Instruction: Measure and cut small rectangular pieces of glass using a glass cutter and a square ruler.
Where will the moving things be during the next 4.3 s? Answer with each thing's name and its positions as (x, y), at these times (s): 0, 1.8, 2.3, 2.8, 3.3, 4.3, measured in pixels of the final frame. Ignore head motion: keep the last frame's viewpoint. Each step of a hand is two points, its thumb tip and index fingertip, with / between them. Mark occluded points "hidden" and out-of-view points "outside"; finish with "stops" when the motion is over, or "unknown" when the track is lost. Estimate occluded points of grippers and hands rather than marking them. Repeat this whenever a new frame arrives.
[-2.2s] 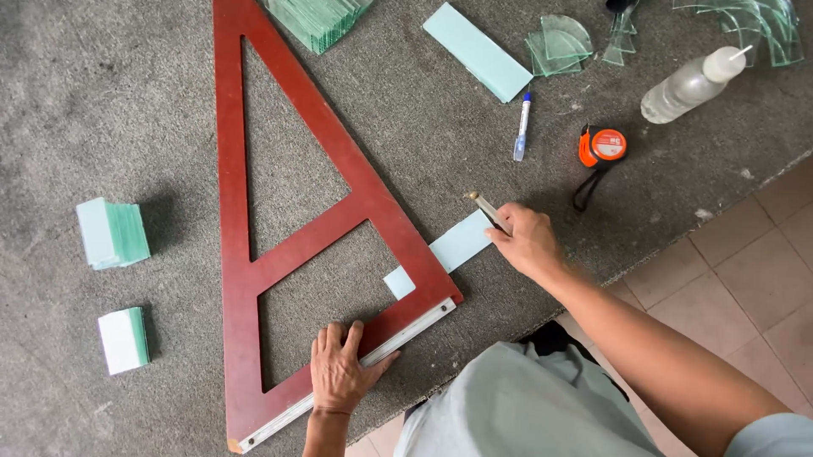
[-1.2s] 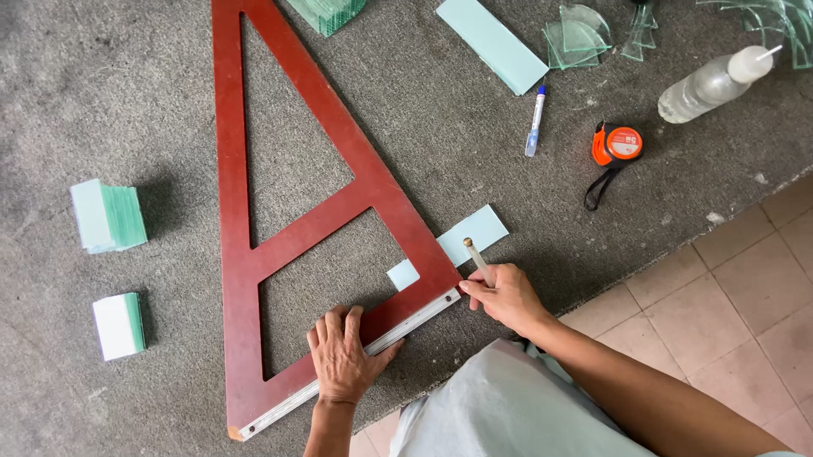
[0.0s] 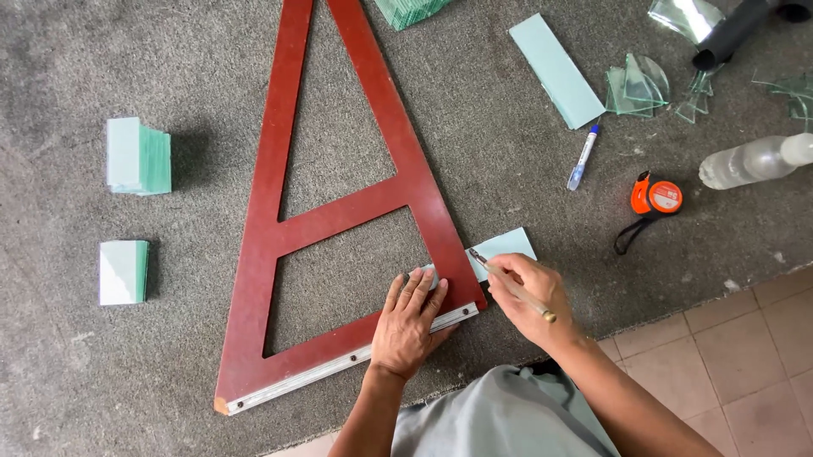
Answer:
red triangular square ruler: (340, 215) (299, 269) stops
glass cutter with brass end: (512, 284) (594, 204) stops
pale blue glass strip: (483, 259) (472, 277) (527, 318) (538, 336) (533, 299) (517, 233)
clear plastic squeeze bottle: (756, 161) (756, 161) (756, 161) (756, 161) (756, 161) (659, 235)
left hand: (458, 326)/(446, 281) (466, 338)/(443, 289) (514, 324)/(496, 313) (514, 343)/(506, 334) (537, 338)/(508, 305) (541, 275)/(488, 252)
right hand: (492, 275)/(490, 269) (512, 272)/(504, 253) (551, 319)/(553, 296) (561, 339)/(563, 312) (572, 358)/(532, 263) (693, 278)/(698, 213)

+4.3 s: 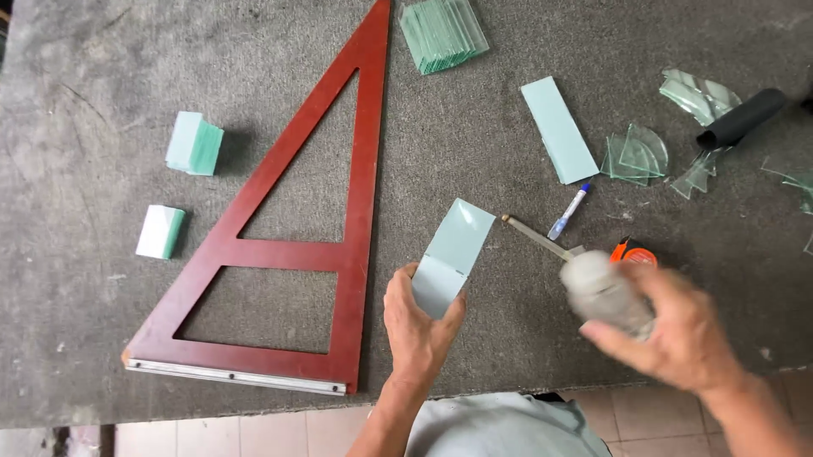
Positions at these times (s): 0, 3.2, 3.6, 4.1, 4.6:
pale blue glass strip: (451, 258) (393, 348) (306, 412) (303, 396) (160, 269)
clear plastic squeeze bottle: (607, 294) (760, 268) stops
left hand: (462, 298)/(421, 269) (376, 377)/(404, 371) (286, 385)/(338, 362) (292, 384)/(324, 374) (181, 281)/(150, 270)
right hand: (596, 332)/(612, 273) (373, 412)/(383, 363) outside/(323, 349) (302, 453)/(303, 340) (337, 406)/(347, 317)

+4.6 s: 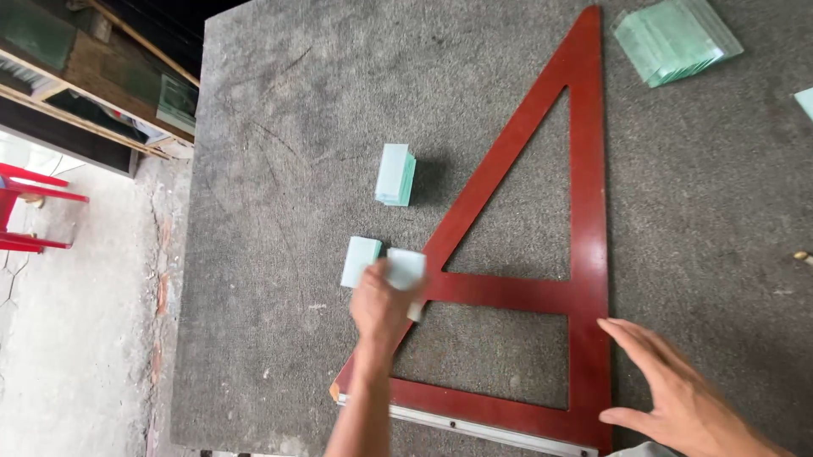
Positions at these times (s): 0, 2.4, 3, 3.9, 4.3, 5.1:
pale blue glass strip: (805, 102) outside (727, 357) (747, 363) (718, 363) (718, 363)
orange tape measure: outside outside outside outside outside (618, 370)
left hand: (427, 282)/(394, 271) (604, 415)/(596, 401) (692, 396)/(680, 330) (768, 399)/(734, 344) outside (642, 374)/(609, 353)
right hand: (604, 423)/(606, 324) outside outside outside outside outside

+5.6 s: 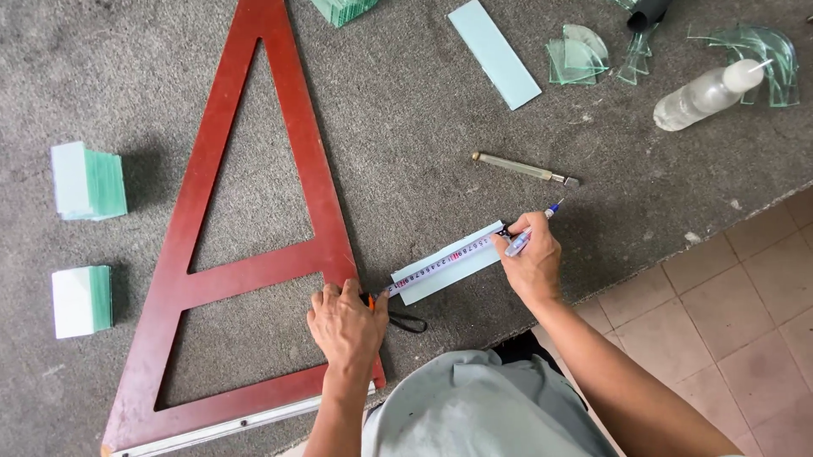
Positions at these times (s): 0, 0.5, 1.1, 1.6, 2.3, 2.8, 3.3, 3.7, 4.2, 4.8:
red triangular square ruler: (252, 272) (252, 272) (252, 272) (252, 272) (252, 272) (252, 272) (252, 272) (252, 272) (258, 279) (299, 256)
glass cutter with brass end: (526, 169) (526, 169) (526, 169) (526, 169) (526, 169) (526, 169) (526, 169) (526, 169) (515, 201) (484, 250)
pale blue glass strip: (451, 264) (451, 264) (451, 264) (451, 264) (451, 264) (451, 264) (451, 264) (451, 264) (451, 264) (438, 276)
blue and white marker pen: (532, 230) (530, 229) (509, 268) (501, 266) (499, 264) (542, 222) (582, 183) (611, 154) (561, 140) (561, 140)
orange tape measure: (368, 302) (381, 285) (384, 283) (387, 283) (386, 284) (440, 266) (540, 212) (626, 164) (632, 160) (632, 160)
left hand: (384, 299)/(359, 294) (393, 292)/(378, 289) (394, 289)/(379, 285) (394, 289)/(381, 285) (396, 290)/(380, 286) (463, 263)/(449, 274) (467, 298)/(429, 279) (379, 412)/(334, 348) (325, 417)/(284, 379) (383, 374)/(351, 336)
right hand: (498, 240)/(517, 231) (494, 233)/(510, 228) (471, 267)/(472, 262) stops

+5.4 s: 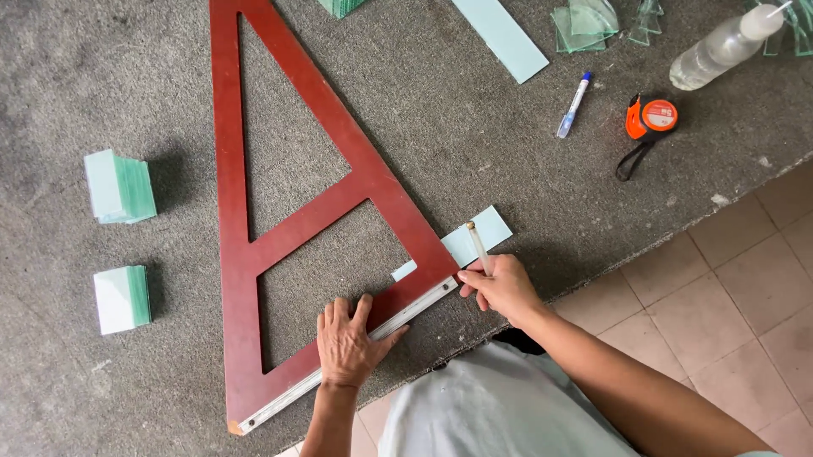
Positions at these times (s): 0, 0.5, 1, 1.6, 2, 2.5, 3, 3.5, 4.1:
glass cutter with brass end: (480, 249) (473, 248) (472, 248) (486, 247) (526, 258) (497, 249) (476, 265) (465, 272) (547, 207)
left hand: (407, 330)/(367, 297) (445, 303)/(406, 267) (441, 299)/(407, 272) (440, 299)/(406, 272) (438, 300)/(405, 274) (435, 301)/(410, 266) (433, 302)/(407, 267) (432, 302)/(407, 269) (424, 322)/(384, 299)
right hand: (464, 279)/(463, 285) (462, 279)/(462, 281) (462, 278)/(462, 280) (470, 261)/(470, 277) (501, 254)/(491, 255) (480, 234)/(471, 255) (452, 257)/(457, 257) (446, 256)/(454, 266) (533, 217)/(528, 219)

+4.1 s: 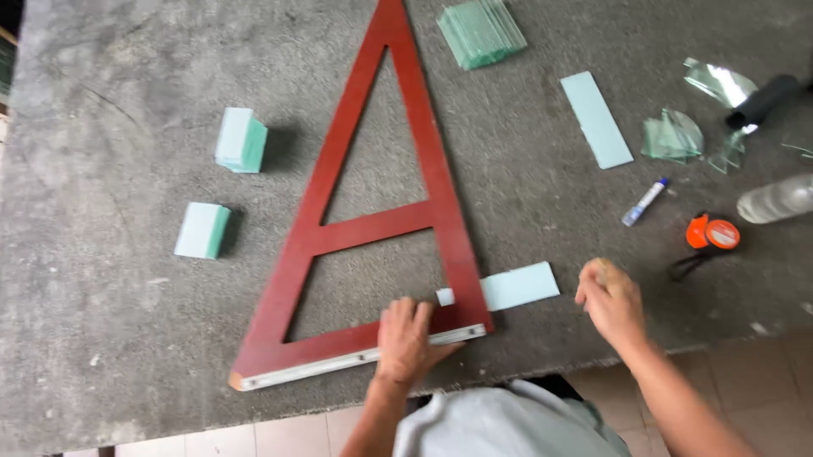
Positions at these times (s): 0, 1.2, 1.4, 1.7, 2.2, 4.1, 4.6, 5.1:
red triangular square ruler: (375, 227) (333, 243) stops
glass cutter with brass end: (600, 277) (590, 240) stops
pale blue glass strip: (499, 291) (523, 365) (519, 365) (528, 362) (525, 267) (513, 275) stops
blue and white marker pen: (645, 202) (645, 202) (645, 202) (645, 202) (645, 202) hidden (601, 259) (595, 253)
orange tape measure: (713, 234) (713, 234) (713, 234) (713, 234) (713, 234) hidden (439, 298) (438, 288)
left hand: (457, 341)/(429, 308) (572, 305)/(571, 261) (573, 308)/(575, 264) (579, 319)/(589, 277) (496, 278)/(499, 274) (497, 338)/(490, 324) (458, 297)/(444, 289) (453, 289)/(441, 280)
right hand: (584, 281)/(578, 282) (519, 391)/(557, 376) (513, 384)/(547, 386) (518, 389)/(552, 379) (631, 253)/(634, 231) unknown

